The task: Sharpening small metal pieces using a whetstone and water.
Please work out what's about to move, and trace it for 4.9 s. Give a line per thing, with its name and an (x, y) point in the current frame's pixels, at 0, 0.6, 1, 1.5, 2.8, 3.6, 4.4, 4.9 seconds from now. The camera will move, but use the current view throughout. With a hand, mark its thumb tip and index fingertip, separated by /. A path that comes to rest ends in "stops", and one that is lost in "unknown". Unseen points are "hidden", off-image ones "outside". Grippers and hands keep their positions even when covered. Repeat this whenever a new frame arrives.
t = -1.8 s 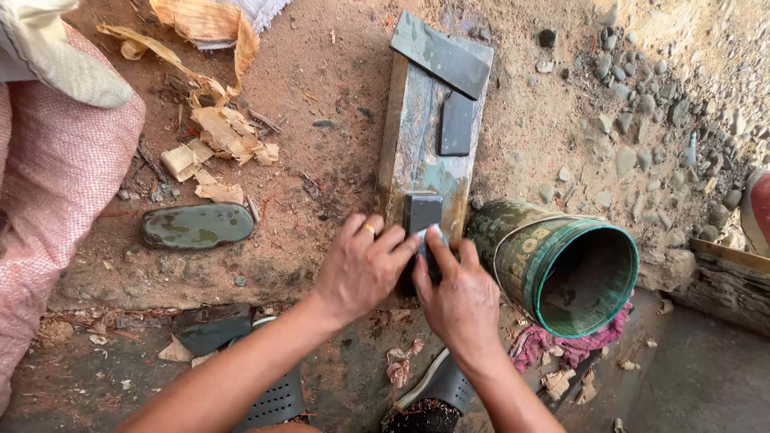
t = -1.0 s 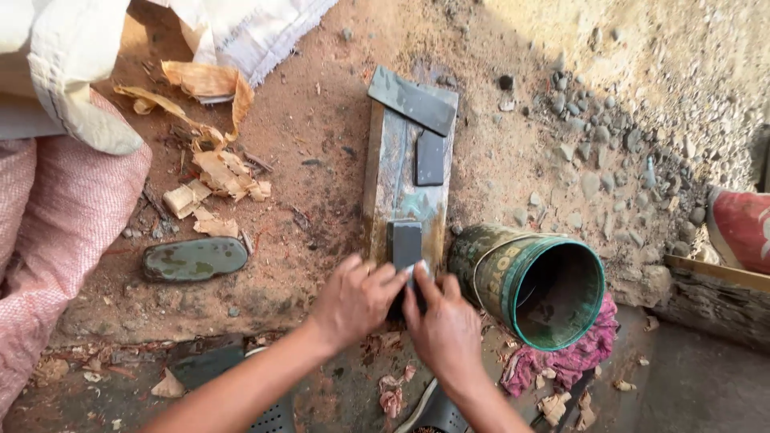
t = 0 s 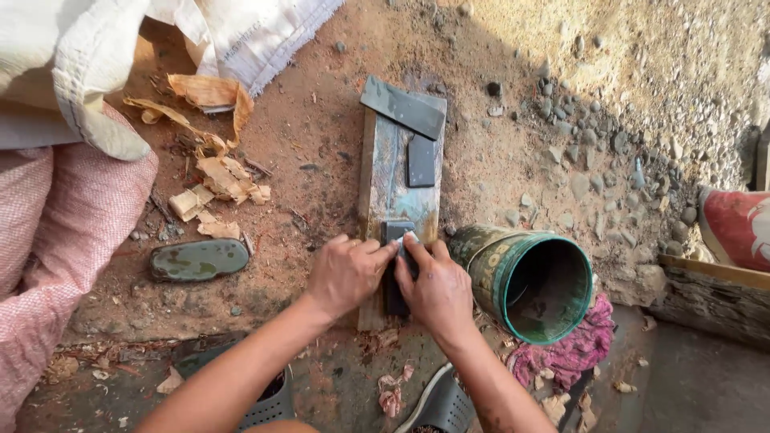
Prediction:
dark flat metal plane blade: (409, 259) (402, 316) (407, 298) (413, 268) (409, 303) (421, 264) (416, 262) (413, 291)
left hand: (386, 272)/(390, 263) (376, 314)/(388, 283) (380, 320)/(394, 278) (389, 293)/(400, 256) (382, 321)/(395, 280) (400, 305)/(404, 261) stops
right hand: (398, 280)/(407, 256) (394, 304)/(404, 277) (399, 295)/(409, 269) (405, 281)/(416, 258) (402, 297)/(411, 267) (411, 277)/(422, 251) (406, 278)/(417, 253) (406, 292)/(416, 267)

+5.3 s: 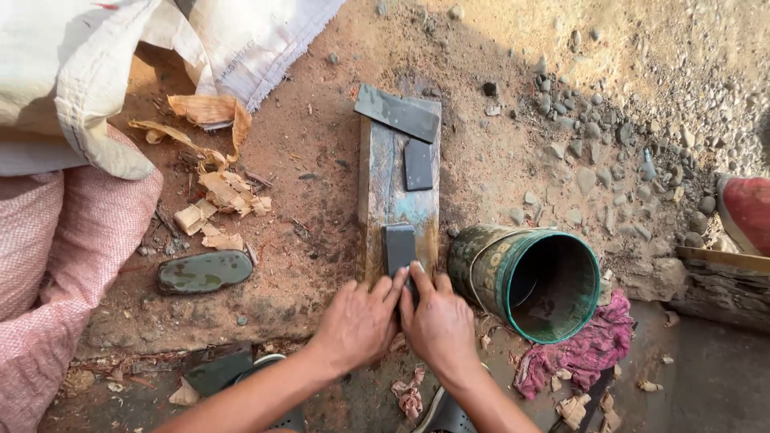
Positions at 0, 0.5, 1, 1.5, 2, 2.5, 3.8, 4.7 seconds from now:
dark flat metal plane blade: (411, 289) (414, 288) (411, 253) (407, 285) (406, 305) (407, 289) (403, 307) (406, 272)
left hand: (396, 303)/(399, 255) (397, 310)/(400, 264) (391, 288)/(396, 244) (388, 298)/(391, 256) (392, 313)/(393, 272) (392, 305)/(392, 263) (383, 313)/(392, 275) (390, 292)/(393, 254)
right hand: (404, 283)/(416, 259) (407, 278)/(419, 255) (401, 267)/(413, 242) (400, 282)/(411, 257) (399, 295)/(409, 267) (399, 285)/(410, 260) (396, 309)/(406, 281) (400, 277)/(409, 251)

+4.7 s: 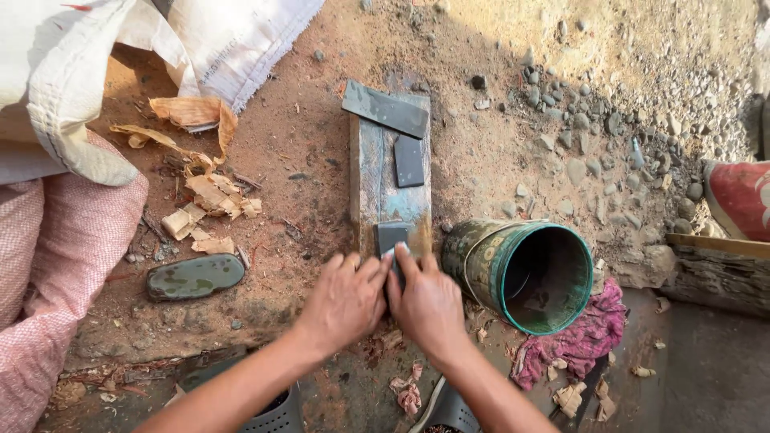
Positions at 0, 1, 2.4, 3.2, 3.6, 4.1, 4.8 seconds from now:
dark flat metal plane blade: (397, 268) (422, 289) (418, 259) (420, 241) (438, 298) (416, 305) (406, 260)
left hand: (382, 289)/(384, 251) (373, 271)/(379, 239) (401, 253)/(370, 189) (406, 224)/(364, 163) (359, 251)/(335, 219) (397, 303)/(401, 279) (382, 276)/(389, 255)
right hand: (391, 273)/(400, 247) (411, 296)/(415, 260) (411, 257)/(421, 255) (418, 226)/(426, 225) (451, 283)/(433, 245) (402, 315)/(406, 285) (396, 273)/(402, 250)

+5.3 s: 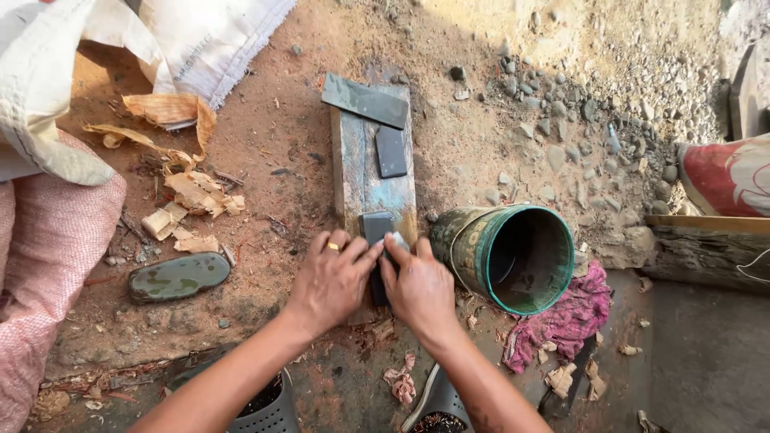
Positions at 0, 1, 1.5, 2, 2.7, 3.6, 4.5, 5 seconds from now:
dark flat metal plane blade: (395, 256) (398, 256) (399, 260) (404, 252) (395, 284) (402, 246) (395, 236) (397, 267)
left hand: (364, 270)/(376, 247) (365, 281)/(379, 251) (370, 277)/(381, 250) (357, 248)/(356, 210) (370, 292)/(378, 263) (376, 263)/(387, 238) (369, 249)/(381, 223) (368, 270)/(384, 246)
right hand: (382, 270)/(388, 246) (385, 270)/(390, 243) (391, 271)/(396, 245) (392, 250)/(400, 212) (382, 287)/(388, 261) (391, 259)/(400, 232) (385, 251)/(394, 225) (388, 265)/(399, 240)

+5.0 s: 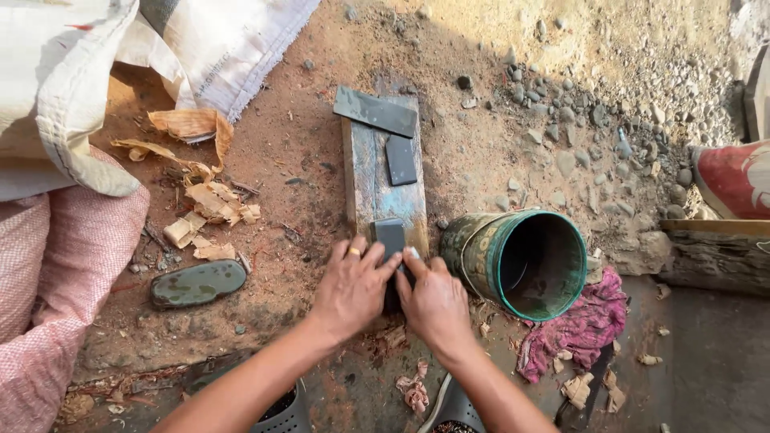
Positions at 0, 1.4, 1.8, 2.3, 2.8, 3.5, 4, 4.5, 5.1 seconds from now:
dark flat metal plane blade: (408, 272) (434, 285) (420, 257) (418, 235) (427, 250) (408, 315) (430, 303) (443, 287) (437, 309)
left hand: (379, 276)/(395, 252) (378, 265)/(368, 223) (408, 253)/(377, 193) (408, 233)/(381, 175) (421, 270)/(387, 207) (404, 273)/(425, 264) (430, 267)/(446, 257) (407, 280)/(402, 235) (398, 321)/(388, 219)
right hand: (399, 270)/(409, 246) (434, 269)/(424, 264) (415, 254)/(425, 253) (414, 231)/(424, 231) (424, 245)/(433, 240) (522, 251)/(520, 260) (441, 291)/(447, 266) (435, 292)/(442, 258) (454, 279)/(422, 265)

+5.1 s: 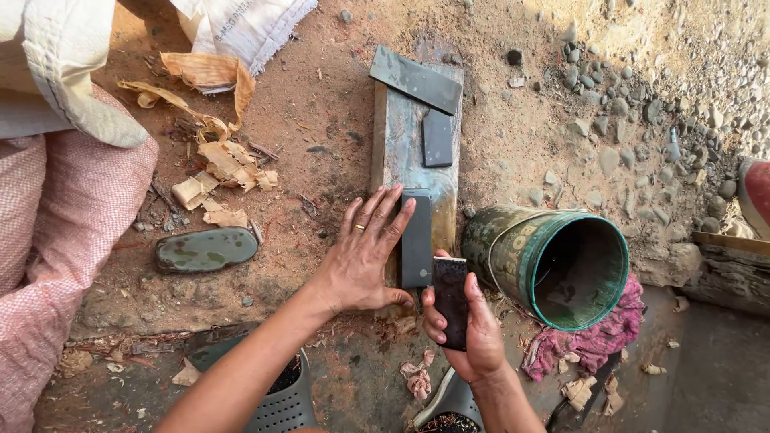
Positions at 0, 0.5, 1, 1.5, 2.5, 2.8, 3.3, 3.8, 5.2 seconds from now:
dark flat metal plane blade: (451, 303) (418, 284) (422, 239) (420, 276) (443, 280) (436, 278) (439, 240) (441, 224) (404, 316)
left hand: (407, 310)/(411, 202) (397, 297)/(404, 273) (401, 263)/(411, 235) (398, 276)/(405, 240) (399, 271)/(402, 230) (425, 262)/(409, 202) (424, 240)/(400, 176) (426, 219)/(401, 157) (415, 315)/(396, 276)
right hand: (474, 275)/(439, 254) (404, 288)/(418, 258) (412, 245)/(427, 220) (411, 264)/(425, 239) (440, 271)/(444, 258) (433, 263)/(440, 256) (437, 238)/(443, 234) (441, 219)/(446, 212) (419, 299)/(408, 265)

